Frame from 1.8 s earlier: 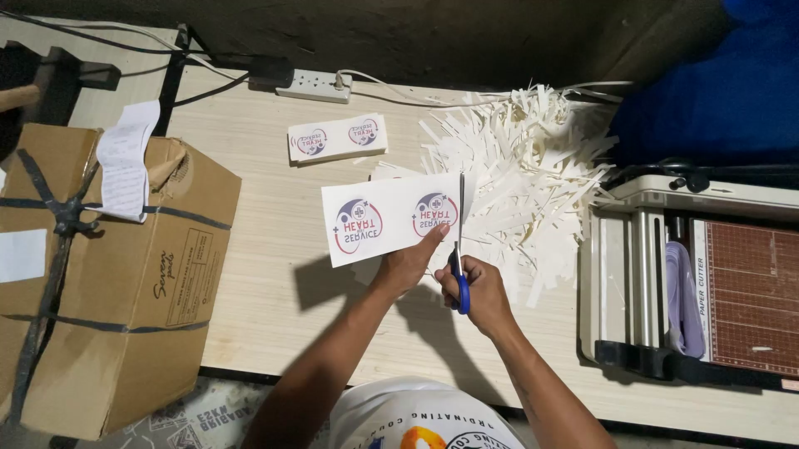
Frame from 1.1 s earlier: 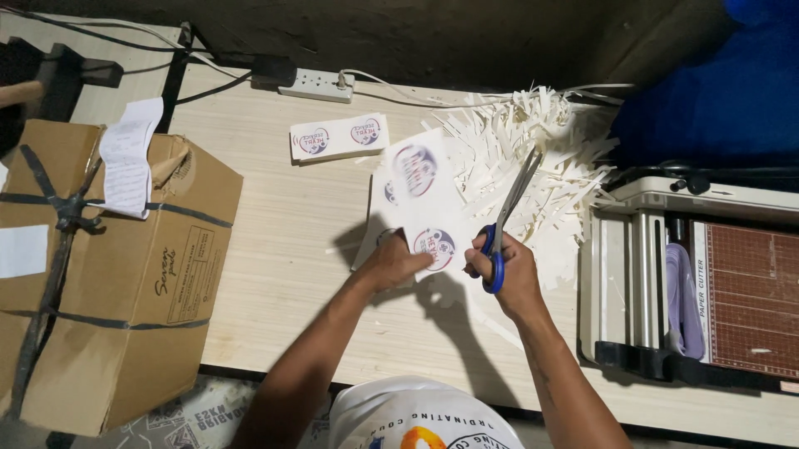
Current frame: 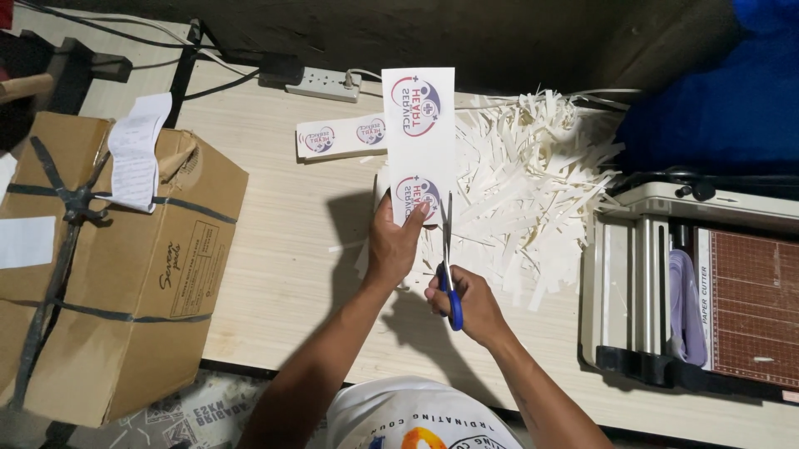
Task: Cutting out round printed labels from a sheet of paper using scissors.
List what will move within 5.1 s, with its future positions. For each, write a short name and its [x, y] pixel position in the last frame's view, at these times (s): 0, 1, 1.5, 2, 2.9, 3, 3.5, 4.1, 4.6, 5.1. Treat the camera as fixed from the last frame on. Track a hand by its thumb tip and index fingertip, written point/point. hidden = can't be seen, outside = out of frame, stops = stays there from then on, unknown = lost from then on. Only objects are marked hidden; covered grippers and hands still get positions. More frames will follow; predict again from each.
blue-handled scissors: [448, 269] [458, 258] [457, 257] [469, 243] [482, 228] [483, 223] [484, 221] [486, 218] [557, 208] [532, 227]
paper sheet with two round labels: [419, 147] [438, 164] [436, 166] [448, 180] [457, 191] [458, 193] [457, 197] [460, 202] [471, 248] [450, 229]
left hand: [425, 204]/[423, 192] [440, 219]/[437, 212] [438, 220]/[435, 210] [445, 232]/[443, 224] [452, 244]/[450, 230] [455, 247]/[456, 233] [455, 251]/[458, 237] [457, 253]/[456, 238] [443, 289]/[435, 251] [395, 239]/[396, 228]
right hand: [432, 294]/[433, 291] [438, 278]/[441, 284] [435, 276]/[444, 286] [444, 263]/[448, 270] [452, 246]/[453, 251] [456, 241]/[454, 243] [457, 236]/[455, 240] [460, 234]/[461, 241] [519, 227]/[526, 221] [500, 243]/[500, 245]

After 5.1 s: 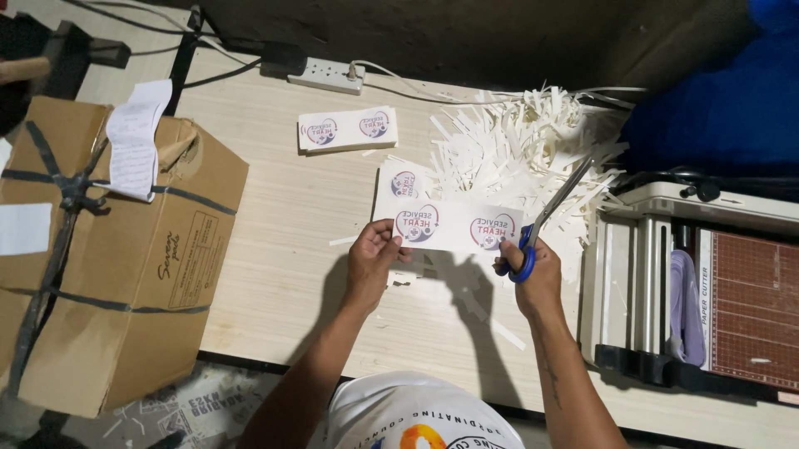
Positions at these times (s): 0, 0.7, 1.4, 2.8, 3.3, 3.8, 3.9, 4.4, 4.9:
blue-handled scissors: [538, 227] [484, 261] [478, 263] [476, 259] [472, 248] [462, 220] [474, 216] [488, 231] [480, 222]
paper sheet with two round labels: [456, 227] [355, 149] [349, 132] stops
paper sheet with two round labels: [401, 200] [401, 200] [401, 200] [396, 205] [393, 208] [397, 218] [397, 218] [409, 215] [396, 232]
left hand: [400, 236]/[401, 225] [321, 175]/[322, 168] [311, 146]/[304, 143] [378, 214]/[373, 208] [379, 224]/[382, 225] [385, 232]/[391, 232] [385, 231]/[390, 231] [405, 232]/[401, 222] [443, 248]/[440, 242]
right hand: [505, 242]/[505, 244] [465, 280]/[486, 286] [465, 285]/[487, 289] [468, 282]/[487, 282] [454, 266]/[457, 262] [446, 238]/[446, 233] [459, 233]/[458, 227] [465, 241]/[463, 244] [452, 242]/[461, 242]

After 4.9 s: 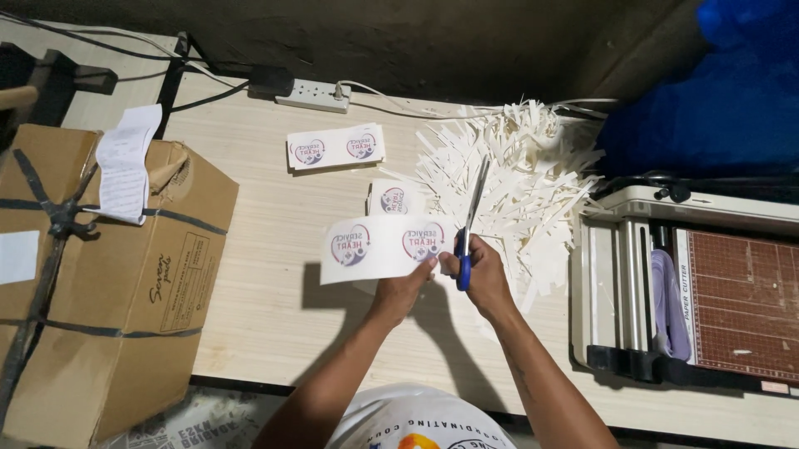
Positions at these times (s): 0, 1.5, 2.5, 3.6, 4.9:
blue-handled scissors: [468, 233] [444, 265] [483, 247] [441, 274] [447, 264]
paper sheet with two round labels: [387, 246] [368, 211] [387, 209] [394, 150] [414, 165]
left hand: [433, 259]/[430, 253] [426, 221]/[422, 212] [431, 245]/[431, 230] [412, 208]/[403, 197] [424, 220]/[418, 209]
right hand: [442, 253]/[451, 253] [422, 287]/[430, 293] [463, 260]/[458, 257] [423, 300]/[428, 298] [427, 285]/[433, 291]

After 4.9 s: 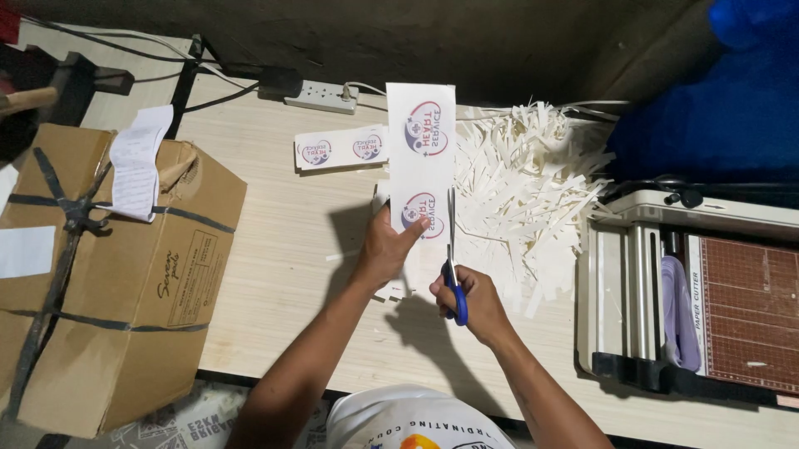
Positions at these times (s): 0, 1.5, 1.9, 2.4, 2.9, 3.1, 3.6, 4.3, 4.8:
blue-handled scissors: [452, 264] [455, 255] [462, 246] [463, 245] [470, 231] [471, 230] [472, 228] [520, 199] [544, 207]
paper sheet with two round labels: [421, 165] [421, 175] [429, 189] [428, 189] [437, 199] [437, 198] [439, 201] [455, 222] [447, 212]
left hand: [429, 220]/[424, 209] [430, 233]/[425, 218] [436, 245]/[431, 231] [437, 245]/[432, 231] [442, 253]/[438, 241] [441, 252]/[439, 239] [441, 256]/[438, 245] [445, 274]/[440, 256] [380, 212]/[379, 194]
right hand: [432, 285]/[437, 291] [431, 277]/[437, 283] [436, 266]/[442, 275] [438, 264]/[448, 278] [445, 249]/[443, 249] [446, 248]/[443, 248] [445, 246]/[446, 249] [495, 211]/[490, 218] [508, 226]/[514, 227]

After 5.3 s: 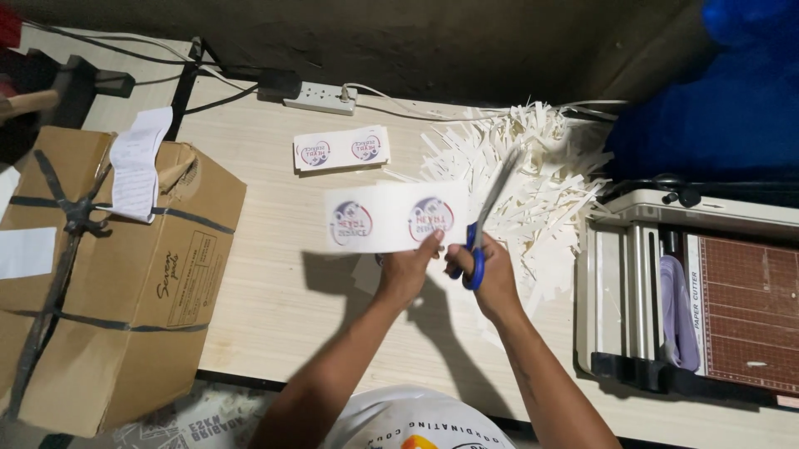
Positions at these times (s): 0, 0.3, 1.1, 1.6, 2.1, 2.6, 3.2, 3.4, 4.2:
blue-handled scissors: [482, 228] [450, 270] [446, 264] [458, 254] [460, 255] [465, 257] [499, 241] [478, 251] [443, 278]
paper sheet with two round labels: [395, 218] [368, 201] [374, 199] [389, 211] [392, 214] [394, 212] [456, 202] [434, 190] [411, 164]
left hand: [443, 237]/[439, 236] [422, 209]/[420, 203] [429, 209]/[428, 205] [443, 227]/[437, 222] [446, 231]/[442, 226] [446, 232]/[442, 228] [453, 254]/[448, 230] [436, 241]/[427, 221] [416, 216]/[409, 201]
right hand: [449, 246]/[451, 249] [428, 294]/[432, 289] [427, 286]/[434, 293] [436, 275]/[441, 280] [437, 275]/[445, 285] [443, 276]/[448, 283] [466, 256]/[469, 256] [452, 270]/[454, 265] [425, 300]/[430, 305]

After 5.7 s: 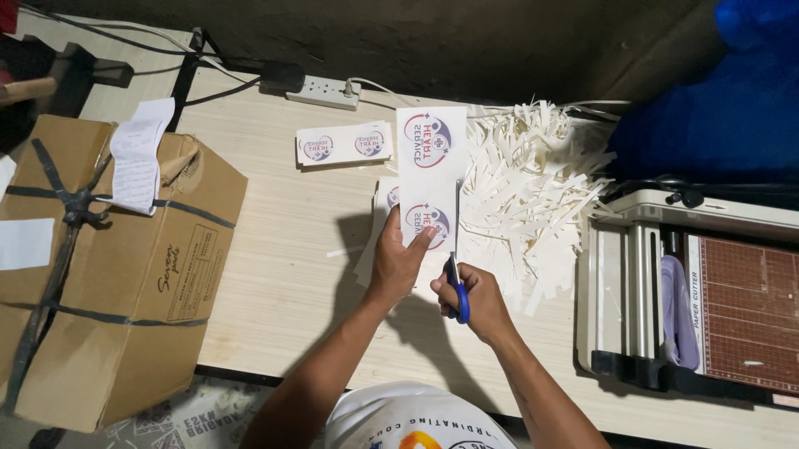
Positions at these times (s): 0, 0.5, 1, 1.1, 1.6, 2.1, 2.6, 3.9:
blue-handled scissors: [456, 261] [466, 246] [466, 247] [467, 247] [481, 241] [475, 239] [476, 235] [513, 253]
paper sheet with two round labels: [431, 178] [443, 197] [441, 199] [442, 200] [455, 218] [448, 218] [448, 215] [439, 264]
left hand: [434, 230]/[427, 206] [441, 245]/[435, 227] [441, 245]/[437, 226] [443, 246]/[437, 227] [454, 264]/[447, 247] [445, 271]/[443, 252] [447, 263]/[444, 246] [395, 271]/[389, 255]
right hand: [433, 283]/[441, 290] [439, 265]/[442, 269] [439, 266]/[448, 279] [441, 267]/[445, 276] [455, 260]/[452, 259] [448, 259]/[446, 255] [448, 252]/[444, 254] [481, 272]/[483, 273]

